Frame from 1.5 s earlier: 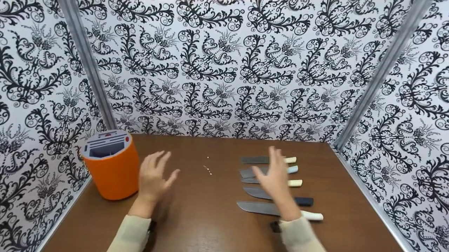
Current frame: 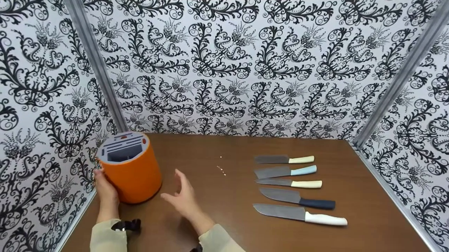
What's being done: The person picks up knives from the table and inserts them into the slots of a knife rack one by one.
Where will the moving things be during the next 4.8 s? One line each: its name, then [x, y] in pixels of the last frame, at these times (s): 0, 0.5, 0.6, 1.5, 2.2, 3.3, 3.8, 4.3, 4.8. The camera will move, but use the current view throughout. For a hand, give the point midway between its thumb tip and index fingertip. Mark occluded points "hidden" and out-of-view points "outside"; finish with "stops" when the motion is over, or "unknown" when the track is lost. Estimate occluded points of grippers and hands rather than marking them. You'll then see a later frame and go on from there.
orange knife rack: [130, 169] [158, 170] [160, 170] [186, 180] [195, 187] [196, 187] [197, 187] [208, 187] [214, 186]
left hand: [104, 168] [139, 166] [142, 168] [171, 180] [184, 186] [180, 182] [186, 187] [198, 187] [203, 185]
right hand: [169, 183] [174, 180] [177, 178] [204, 185] [216, 193] [223, 188] [219, 191] [227, 189] [231, 187]

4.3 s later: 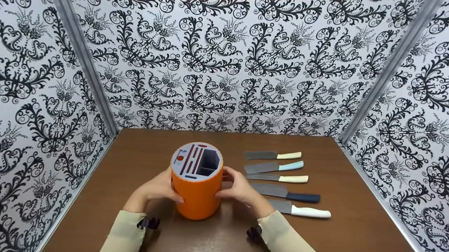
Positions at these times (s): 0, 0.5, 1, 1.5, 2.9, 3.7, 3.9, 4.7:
right hand: [216, 183] [220, 182] [221, 181] [222, 181] [232, 181] [294, 201] [303, 209] [317, 218]

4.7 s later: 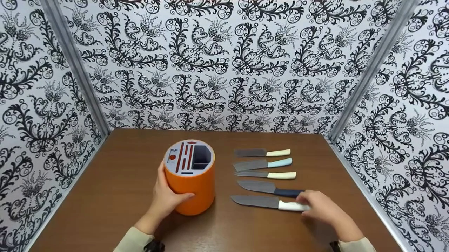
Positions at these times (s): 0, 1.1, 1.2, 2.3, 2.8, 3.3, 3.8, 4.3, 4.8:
large white-handled knife: [274, 204] [271, 200] [271, 199] [267, 185] [261, 186] [261, 187] [258, 191] stops
left hand: [182, 177] [182, 176] [181, 177] [181, 176] [181, 176] [182, 176] [165, 167] [177, 158] [208, 155]
right hand: [302, 212] [302, 210] [302, 209] [287, 164] [269, 157] [270, 159] [266, 162] [262, 166] [266, 165]

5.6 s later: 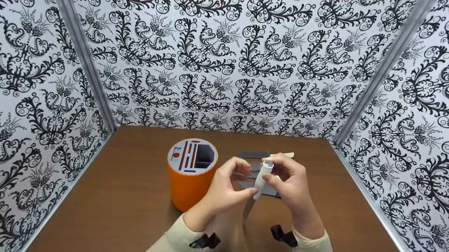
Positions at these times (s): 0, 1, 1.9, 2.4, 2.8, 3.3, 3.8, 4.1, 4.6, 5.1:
large white-handled knife: [255, 195] [250, 191] [248, 190] [236, 187] [219, 178] [187, 160] [175, 140] [171, 133] [165, 122] [165, 116]
left hand: [255, 181] [258, 187] [255, 187] [243, 178] [222, 166] [183, 148] [168, 126] [165, 121] [157, 111] [159, 103]
right hand: [263, 169] [254, 173] [256, 170] [255, 154] [231, 156] [211, 168] [209, 169] [206, 170] stops

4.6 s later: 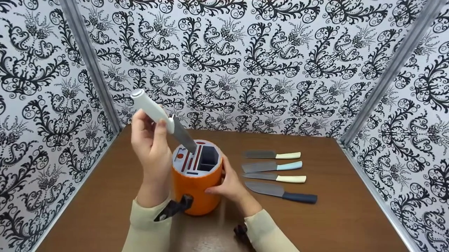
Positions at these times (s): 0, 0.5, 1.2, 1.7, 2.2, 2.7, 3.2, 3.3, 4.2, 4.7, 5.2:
large white-handled knife: [170, 125] [170, 119] [183, 128] [189, 141] [188, 142] [189, 146] stops
left hand: [161, 113] [164, 106] [183, 115] [190, 128] [191, 131] [186, 130] [170, 139] [171, 142] [185, 164] stops
right hand: [211, 172] [211, 172] [211, 172] [211, 171] [210, 171] [211, 170] [210, 171] [211, 171] [211, 171] [210, 172] [221, 179]

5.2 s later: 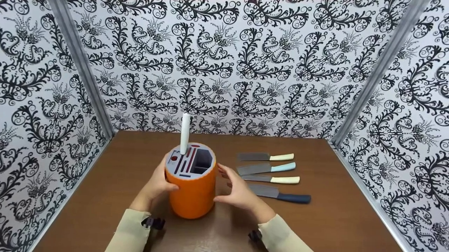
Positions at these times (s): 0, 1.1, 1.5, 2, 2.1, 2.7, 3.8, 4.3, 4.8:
navy-handled knife: [276, 194] [276, 194] [276, 194] [275, 193] [275, 192] [271, 187] [305, 186] [295, 185] [288, 186]
right hand: [216, 182] [279, 192] [290, 199] [295, 202] [294, 202] [292, 193] [310, 160] [304, 160] [297, 163]

